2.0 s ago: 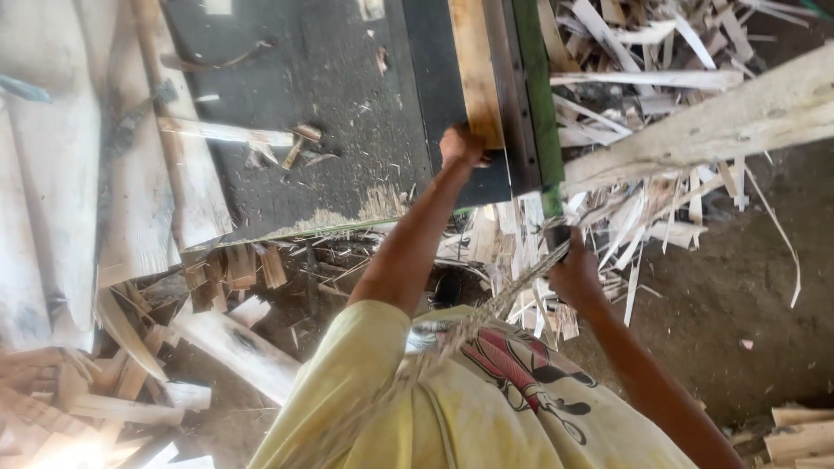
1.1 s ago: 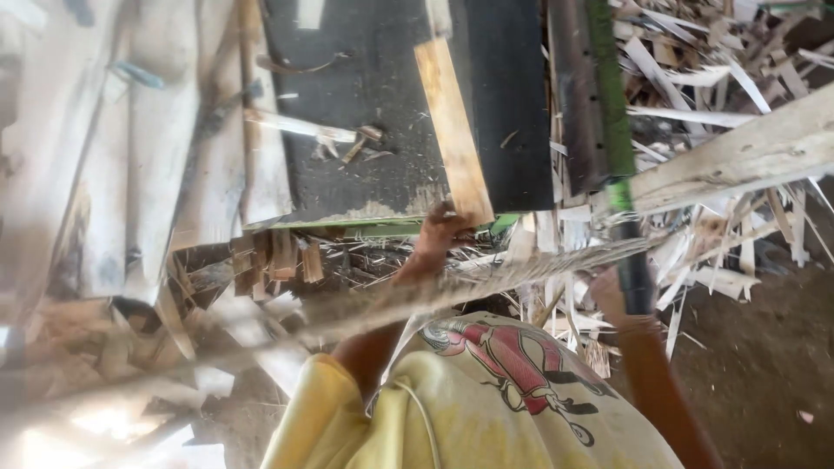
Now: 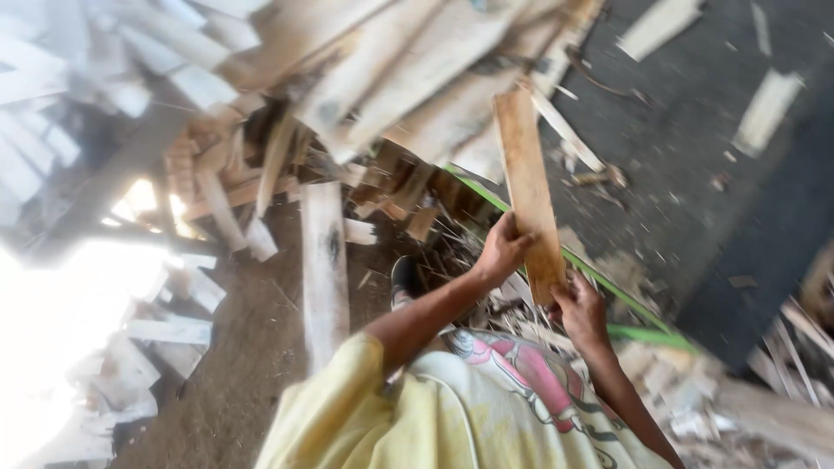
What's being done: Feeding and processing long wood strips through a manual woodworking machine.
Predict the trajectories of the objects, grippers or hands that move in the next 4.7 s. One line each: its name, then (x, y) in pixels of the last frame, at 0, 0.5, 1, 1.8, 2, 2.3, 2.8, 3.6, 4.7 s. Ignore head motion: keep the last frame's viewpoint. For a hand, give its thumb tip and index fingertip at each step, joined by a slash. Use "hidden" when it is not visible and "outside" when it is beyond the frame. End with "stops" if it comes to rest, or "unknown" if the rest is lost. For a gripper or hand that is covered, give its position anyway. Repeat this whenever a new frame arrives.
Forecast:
short brown veneer strip: (529, 195) (424, 200) (377, 154) hidden hidden hidden hidden hidden hidden
long veneer strip with dark streak: (313, 36) (313, 36) (313, 36) (313, 36) (313, 36) (313, 36) (423, 61) (452, 36) (553, 100)
left hand: (531, 228)/(526, 211) (357, 147)/(374, 151) (317, 112)/(329, 117) (336, 153)/(331, 150) (353, 160)/(353, 166) (364, 160)/(362, 161) (320, 162)/(334, 169) (347, 145)/(335, 131) (479, 215)/(484, 219)
right hand: (551, 287)/(555, 271) (487, 264)/(482, 250) (445, 224)/(443, 213) (462, 151)/(486, 126) (488, 180)/(512, 165) (453, 158)/(465, 153) (498, 162)/(531, 146) (406, 110)/(448, 101) (500, 245)/(531, 230)

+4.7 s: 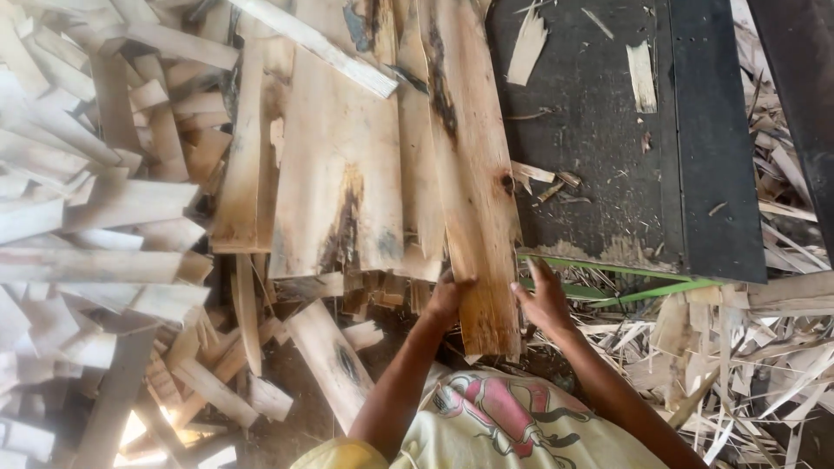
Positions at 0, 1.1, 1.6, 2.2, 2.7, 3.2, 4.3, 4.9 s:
green cutter blade lever with black handle: (801, 91) (801, 91) (801, 91) outside outside outside outside outside
long veneer strip with dark streak: (467, 143) (805, 165) (822, 180) (782, 172) (760, 177) (742, 176) (724, 153) (705, 133)
left hand: (474, 271)/(476, 269) (651, 322)/(646, 302) (666, 324)/(657, 317) (670, 272)/(673, 255) (668, 267)/(665, 259) (644, 265)/(644, 250) (621, 235)/(614, 230) (611, 244)/(614, 245)
right hand: (508, 285)/(522, 256) (676, 315)/(687, 305) outside/(812, 338) outside (823, 348)/outside (786, 356)/(798, 333) (818, 348)/(826, 333) (817, 348)/(821, 334)

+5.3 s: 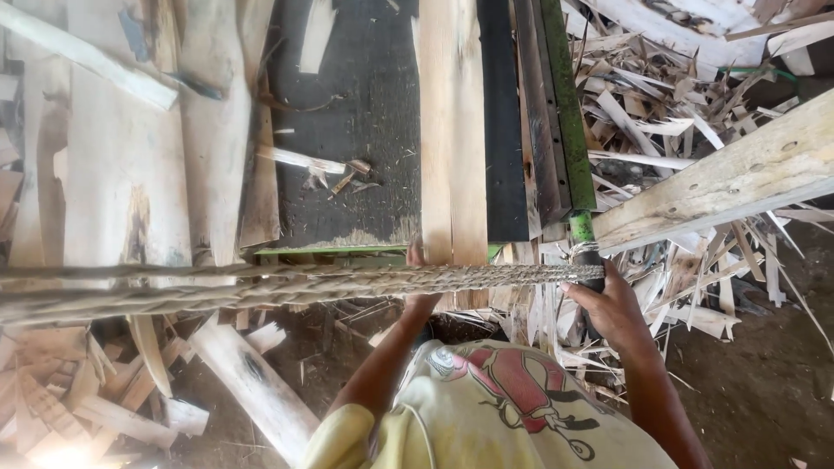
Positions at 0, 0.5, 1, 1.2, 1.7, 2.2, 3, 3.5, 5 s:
green cutter blade lever with black handle: (568, 137) (566, 136) (571, 136) (569, 136) (578, 135) (590, 136) (607, 42) stops
long veneer strip with dark streak: (452, 137) (465, 135) (473, 140) (469, 141) (471, 140) (475, 145) (464, 147) (448, 128) (382, 74)
left hand: (453, 260)/(422, 236) (447, 259)/(419, 235) (440, 268)/(413, 242) (436, 267)/(410, 240) (427, 251)/(403, 226) (419, 249)/(399, 229) (452, 218)/(431, 199) (441, 216)/(443, 204) (351, 192)/(349, 198)
right hand: (566, 288)/(580, 266) (565, 284)/(580, 267) (566, 281)/(582, 261) (564, 282)/(579, 261) (572, 283)/(586, 267) (580, 257)/(594, 234) (477, 288)/(485, 287) (486, 274)/(498, 280) (422, 224)/(422, 211)

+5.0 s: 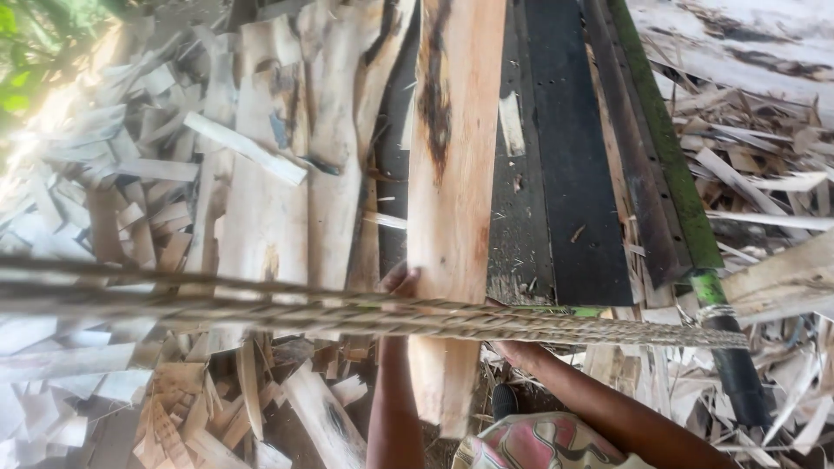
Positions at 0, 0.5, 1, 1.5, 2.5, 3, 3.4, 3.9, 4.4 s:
long veneer strip with dark streak: (453, 176) (460, 173) (409, 241) (341, 366) (229, 441) outside hidden hidden hidden
wide veneer sheet with dark split end: (265, 208) (265, 208) (265, 208) (265, 208) (265, 208) (265, 208) (265, 208) (265, 208) (105, 294)
left hand: (419, 277)/(417, 283) (427, 210)/(428, 194) (394, 274)/(395, 260) (325, 398)/(329, 388) outside outside (383, 444)/(385, 430) (338, 389)/(340, 382) (213, 346)/(227, 347)
right hand: (484, 310)/(485, 296) (566, 326)/(567, 315) (636, 365)/(647, 360) (572, 355)/(586, 347) (406, 386)/(412, 375) outside (437, 398)/(436, 386) (496, 422)/(494, 416) (328, 339)/(336, 325)

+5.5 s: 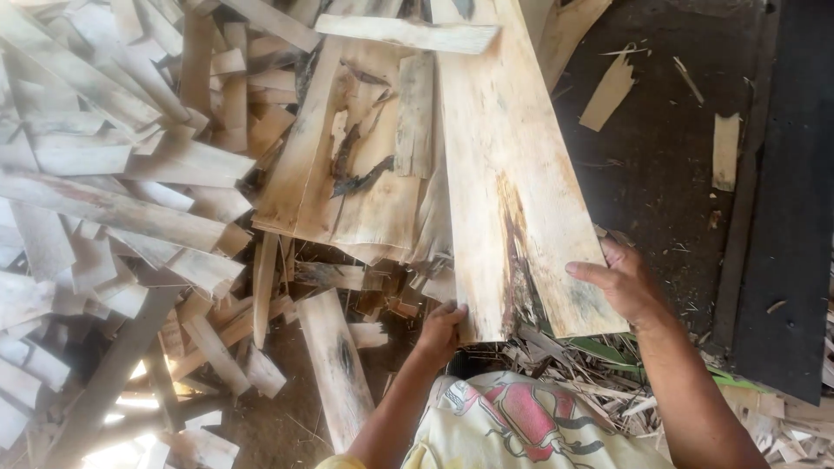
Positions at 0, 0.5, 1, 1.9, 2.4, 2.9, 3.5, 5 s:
wide veneer sheet with dark split end: (511, 163) (747, 176) outside (825, 272) (811, 251) (788, 249) (777, 259) (832, 266)
left hand: (459, 303)/(466, 301) (625, 310)/(602, 266) (666, 326)/(683, 345) (652, 360)/(647, 327) (667, 319)/(656, 289) (660, 311)/(648, 283) (635, 322)/(632, 294) (769, 349)/(733, 302)
right hand: (570, 268)/(566, 250) (788, 342)/(793, 322) (726, 400)/(727, 386) outside/(795, 468) outside outside outside (737, 431)/(755, 411)

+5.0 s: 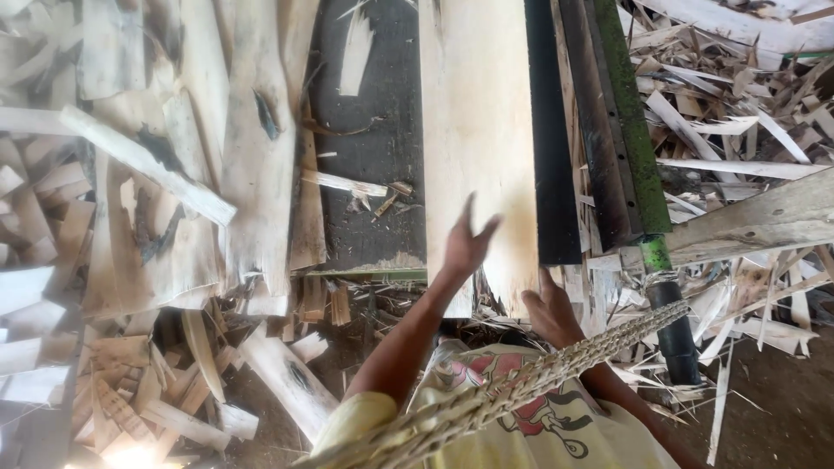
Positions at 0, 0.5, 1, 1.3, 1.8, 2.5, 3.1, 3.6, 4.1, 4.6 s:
green cutter blade lever with black handle: (629, 150) (629, 150) (629, 150) (629, 150) (616, 148) (607, 153) (596, 159) (595, 171) (598, 173) (604, 171)
wide veneer sheet with dark split end: (480, 137) (487, 138) (516, 152) (517, 154) (519, 161) (532, 153) (537, 156) (533, 170) stops
left hand: (498, 219)/(469, 193) (489, 171)/(473, 148) (474, 224)/(472, 206) (480, 266)/(469, 239) (489, 248)/(481, 220) (515, 209)/(503, 184) (522, 195)/(510, 173) (519, 203)/(504, 181) stops
right hand: (523, 290)/(541, 262) (531, 290)/(542, 259) (569, 302)/(602, 281) (604, 307)/(619, 291) (659, 304)/(640, 285) (624, 327)/(634, 278) (618, 329)/(630, 278) (609, 325)/(624, 282) (619, 332)/(633, 284) (620, 336)/(641, 288)

